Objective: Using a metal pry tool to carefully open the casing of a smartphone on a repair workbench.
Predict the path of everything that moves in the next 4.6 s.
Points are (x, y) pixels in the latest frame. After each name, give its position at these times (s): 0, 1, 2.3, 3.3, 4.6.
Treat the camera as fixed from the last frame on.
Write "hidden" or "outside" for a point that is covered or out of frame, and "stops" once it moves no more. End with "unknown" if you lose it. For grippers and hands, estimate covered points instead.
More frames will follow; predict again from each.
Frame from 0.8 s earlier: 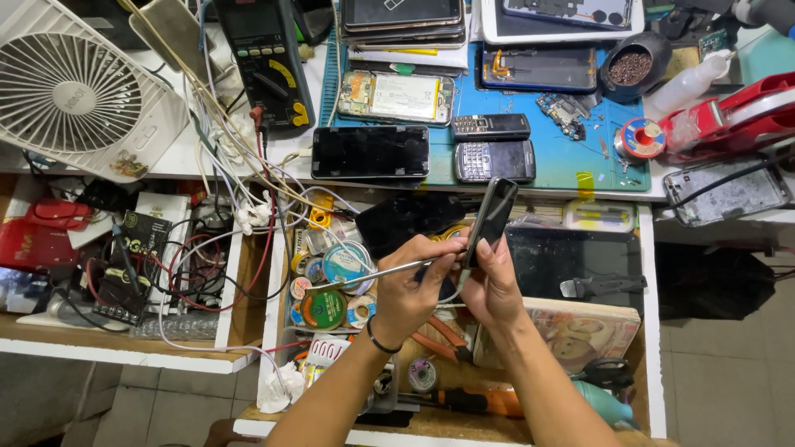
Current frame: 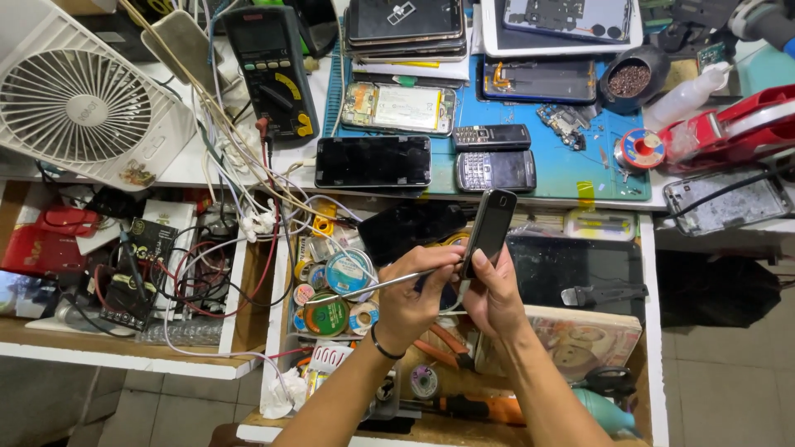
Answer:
long thin metal pry tool: (379, 286) (376, 280) (374, 270) (375, 269) (380, 260)

